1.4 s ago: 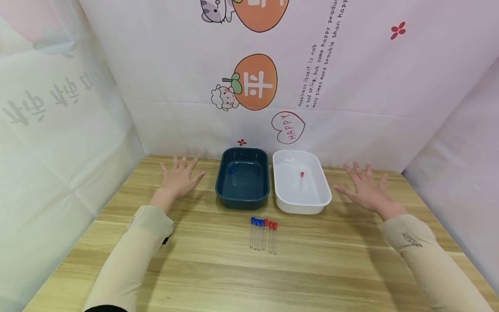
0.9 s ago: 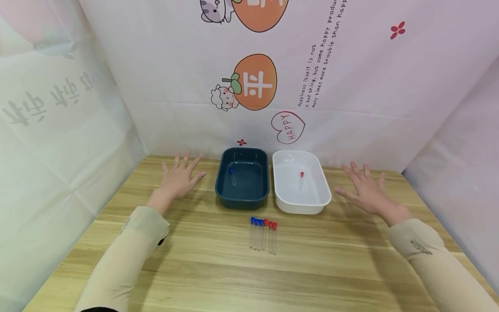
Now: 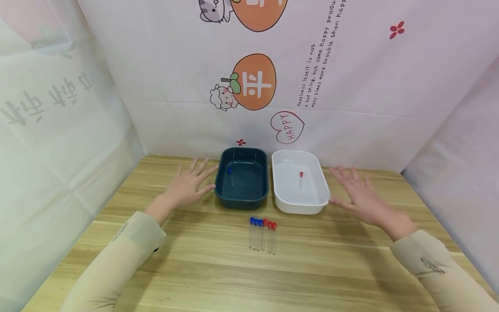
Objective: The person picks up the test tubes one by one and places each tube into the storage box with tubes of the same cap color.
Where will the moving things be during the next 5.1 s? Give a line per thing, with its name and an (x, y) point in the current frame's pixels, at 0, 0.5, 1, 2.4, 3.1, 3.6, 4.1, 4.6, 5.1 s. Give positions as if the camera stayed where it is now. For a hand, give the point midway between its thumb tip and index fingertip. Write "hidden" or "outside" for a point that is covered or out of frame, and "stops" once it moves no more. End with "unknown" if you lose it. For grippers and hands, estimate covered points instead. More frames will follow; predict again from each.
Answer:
left hand: (220, 176) (225, 187) (224, 192) (224, 198) stops
right hand: (335, 184) (324, 194) (309, 206) (278, 228) (276, 232) stops

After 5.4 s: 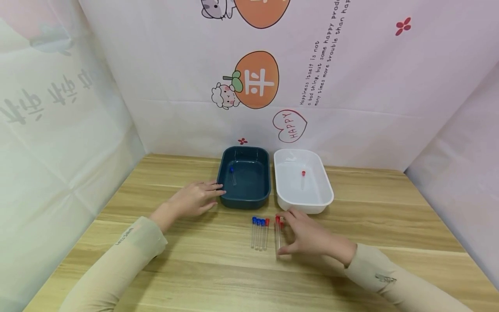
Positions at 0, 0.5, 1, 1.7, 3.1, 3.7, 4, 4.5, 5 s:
red-capped test tube: (279, 234) (284, 227) (291, 211) (297, 192) (290, 179) (290, 186) stops
right hand: (283, 233) (288, 227) (295, 211) (301, 193) (295, 180) stops

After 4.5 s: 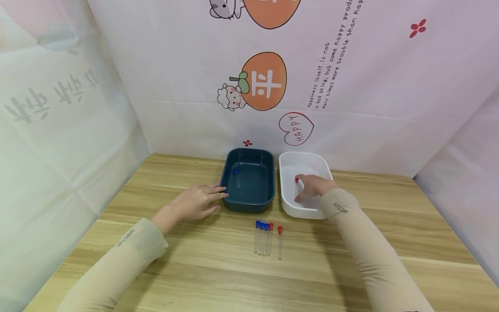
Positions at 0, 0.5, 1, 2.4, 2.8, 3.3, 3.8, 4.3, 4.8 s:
right hand: (300, 188) (300, 187) (299, 187) (315, 185) (317, 189) (312, 207) (297, 227) (289, 232) (285, 238)

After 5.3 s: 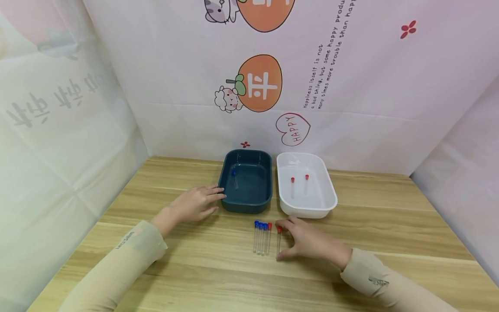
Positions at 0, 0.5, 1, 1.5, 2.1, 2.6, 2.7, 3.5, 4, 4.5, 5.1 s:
red-capped test tube: (278, 242) (279, 242) (277, 241) (279, 241) (281, 241) (282, 237) (282, 236) (294, 209) (299, 195) (301, 187) (300, 188)
right hand: (281, 239) (281, 241) (282, 240) (282, 239) (283, 240) (285, 235) (285, 234) (297, 209) (303, 196) (306, 187) (304, 188)

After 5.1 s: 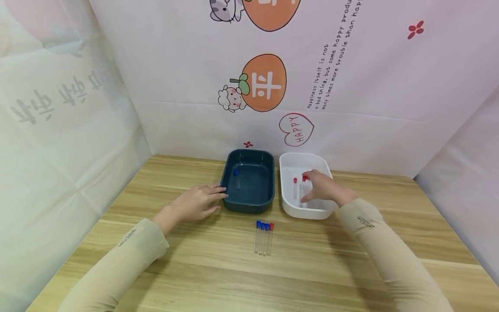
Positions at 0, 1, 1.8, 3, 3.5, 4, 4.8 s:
right hand: (307, 189) (305, 190) (302, 190) (305, 181) (312, 179) (314, 183) (293, 208)

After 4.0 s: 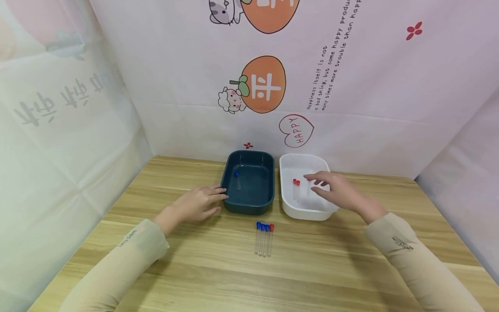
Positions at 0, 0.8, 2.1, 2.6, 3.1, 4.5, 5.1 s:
red-capped test tube: (271, 240) (271, 240) (271, 240) (271, 240) (271, 240) (272, 238) (281, 222)
right hand: (314, 184) (292, 209) (274, 230) (272, 237) (271, 238) (274, 237) (284, 220)

